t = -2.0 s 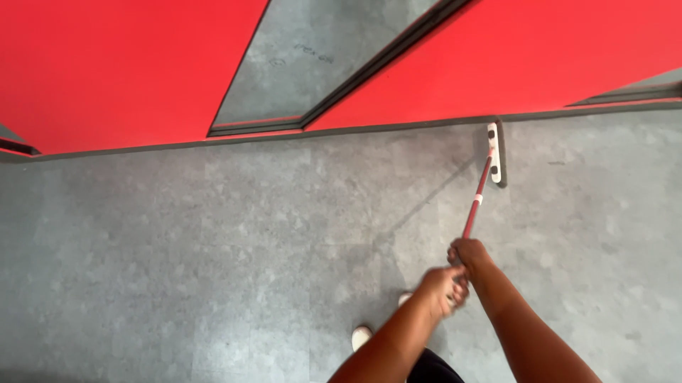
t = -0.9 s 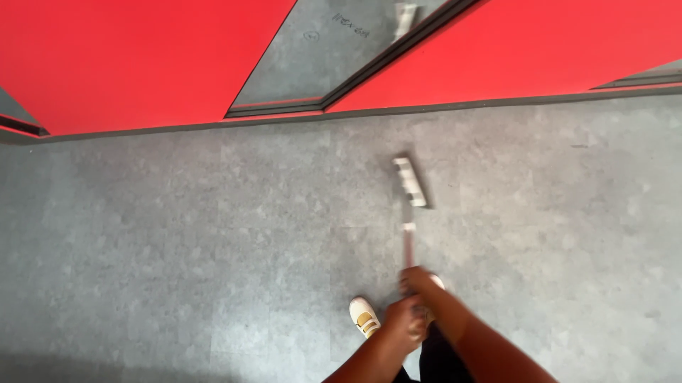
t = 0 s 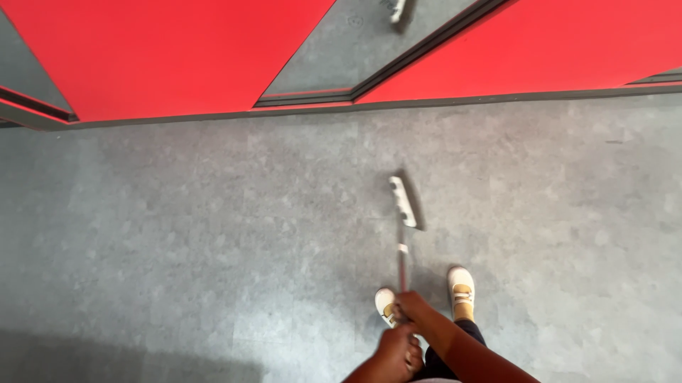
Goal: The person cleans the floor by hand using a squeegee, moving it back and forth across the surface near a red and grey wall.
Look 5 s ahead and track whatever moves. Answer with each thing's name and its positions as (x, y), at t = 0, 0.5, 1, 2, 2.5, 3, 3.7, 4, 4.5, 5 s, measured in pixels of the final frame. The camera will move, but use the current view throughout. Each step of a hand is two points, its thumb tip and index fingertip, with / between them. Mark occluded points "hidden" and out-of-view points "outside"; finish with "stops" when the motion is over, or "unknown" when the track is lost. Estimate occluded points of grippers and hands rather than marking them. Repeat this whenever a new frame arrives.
floor squeegee with red handle and white head: (403, 248) (468, 243) (382, 263) (373, 271) (435, 308) (378, 298) (362, 329) (426, 345) (347, 364) (415, 382)
left hand: (414, 323)/(412, 332) (468, 334)/(465, 344) (416, 330)/(419, 338) (391, 341)/(400, 357) (405, 367)/outside outside outside outside outside outside
right hand: (390, 297)/(394, 304) (448, 297)/(451, 306) (389, 308)/(391, 312) (369, 320)/(378, 328) (390, 347)/(393, 358) (373, 356)/(380, 364) (356, 373)/(361, 381) outside outside outside

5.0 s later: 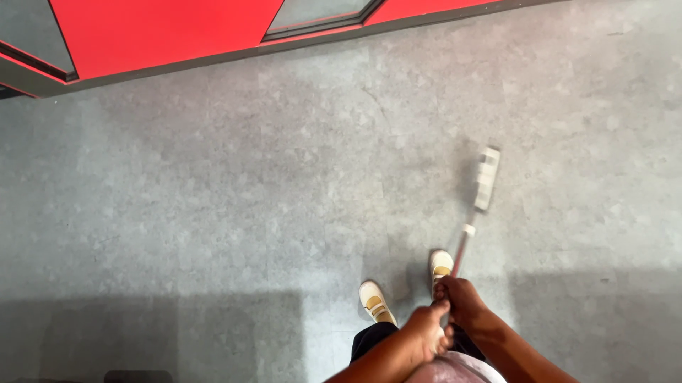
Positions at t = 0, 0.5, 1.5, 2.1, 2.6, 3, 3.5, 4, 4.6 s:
floor squeegee with red handle and white head: (469, 230) (351, 244) (368, 258) (406, 315) (334, 288) (388, 303) (369, 258) (376, 248) (424, 210)
left hand: (445, 302)/(448, 318) (360, 312)/(369, 324) (391, 325)/(401, 337) outside (362, 379)/(363, 380) (371, 367)/(370, 376) (399, 339)/(400, 339) (383, 311)/(384, 323) (405, 277)/(404, 284)
right hand: (439, 281)/(441, 288) (348, 295)/(352, 299) (373, 312)/(380, 316) (382, 354)/(384, 362) (339, 344)/(345, 354) (363, 339)/(364, 347) (378, 310)/(384, 318) (367, 292)/(369, 298) (399, 255)/(401, 260)

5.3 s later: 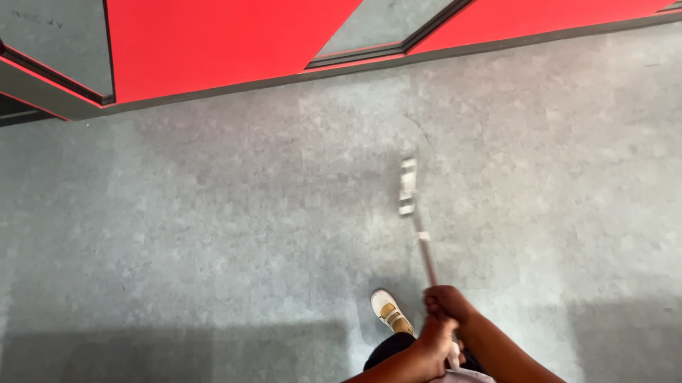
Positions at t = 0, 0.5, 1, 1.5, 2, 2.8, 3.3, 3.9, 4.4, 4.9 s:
floor squeegee with red handle and white head: (422, 236) (411, 248) (484, 202) (412, 208) (490, 179) (458, 169) (401, 170) (476, 130) (408, 146) (432, 136)
left hand: (453, 315)/(454, 323) (418, 310)/(417, 324) (490, 278)/(490, 285) (448, 271)/(451, 282) (491, 242)/(494, 250) (473, 236)/(477, 245) (444, 218)/(450, 223) (484, 179)/(488, 184) (469, 187)/(477, 194) (446, 185)/(449, 191)
right hand: (427, 291)/(434, 296) (400, 294)/(399, 299) (467, 257)/(470, 262) (422, 263)/(428, 262) (470, 228)/(473, 231) (452, 218)/(455, 222) (415, 213)/(418, 214) (464, 177)/(469, 179) (435, 191)/(442, 192) (427, 178)/(432, 178)

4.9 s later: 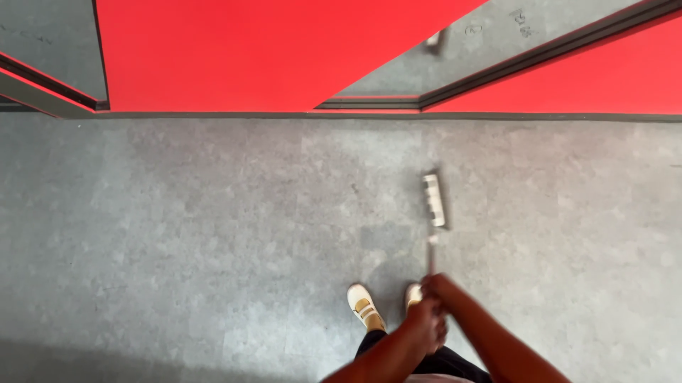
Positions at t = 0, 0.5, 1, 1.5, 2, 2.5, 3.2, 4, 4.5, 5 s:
floor squeegee with red handle and white head: (433, 239) (414, 238) (402, 216) (494, 192) (386, 182) (424, 195) (392, 218) (326, 225) (335, 252) (356, 221)
left hand: (438, 302)/(440, 311) (456, 318)/(458, 327) (440, 283)/(446, 290) (490, 252)/(491, 260) (418, 239)/(425, 244) (431, 262)/(433, 271) (417, 286)/(419, 293) (361, 285)/(365, 292) (334, 297)/(336, 304) (381, 281)/(383, 286)
right hand: (421, 281)/(425, 285) (423, 291)/(431, 296) (413, 267)/(415, 269) (471, 233)/(473, 237) (397, 232)/(401, 235) (413, 244)/(416, 250) (394, 267)/(400, 271) (339, 270)/(344, 275) (328, 284)/(328, 291) (357, 257)/(367, 264)

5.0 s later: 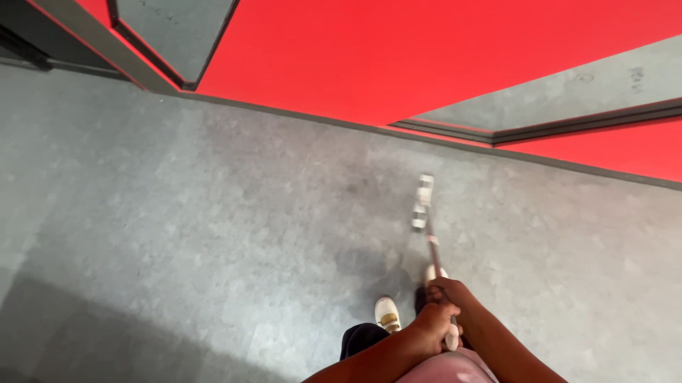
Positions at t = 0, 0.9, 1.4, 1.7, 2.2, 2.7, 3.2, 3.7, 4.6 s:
floor squeegee with red handle and white head: (433, 240) (458, 207) (422, 185) (395, 189) (427, 213) (402, 213) (354, 236) (436, 257) (453, 281)
left hand: (454, 306)/(454, 312) (486, 271)/(487, 279) (447, 238)/(451, 244) (457, 236)/(463, 242) (438, 261)/(439, 269) (442, 276)/(443, 282) (380, 289)/(380, 301) (427, 303)/(425, 310) (443, 338)/(441, 346)
right hand: (425, 277)/(436, 286) (455, 251)/(466, 254) (422, 228)/(430, 230) (420, 230)/(435, 233) (419, 248)/(425, 252) (409, 255)/(416, 259) (358, 275)/(366, 279) (413, 286)/(416, 290) (424, 303)/(431, 315)

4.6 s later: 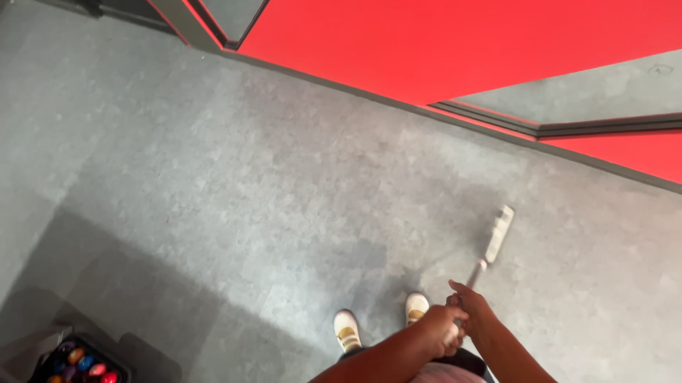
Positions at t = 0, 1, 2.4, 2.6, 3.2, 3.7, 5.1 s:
floor squeegee with red handle and white head: (482, 264) (424, 305) (370, 286) (418, 320) (328, 297) (333, 360) (294, 303)
left hand: (465, 316)/(461, 324) (396, 349)/(394, 357) (402, 375)/(403, 374) outside outside outside outside
right hand: (448, 282)/(453, 294) (389, 322)/(392, 330) (373, 335)/(378, 341) (399, 362)/(405, 370) (335, 347)/(339, 352) outside (299, 351)/(307, 357)

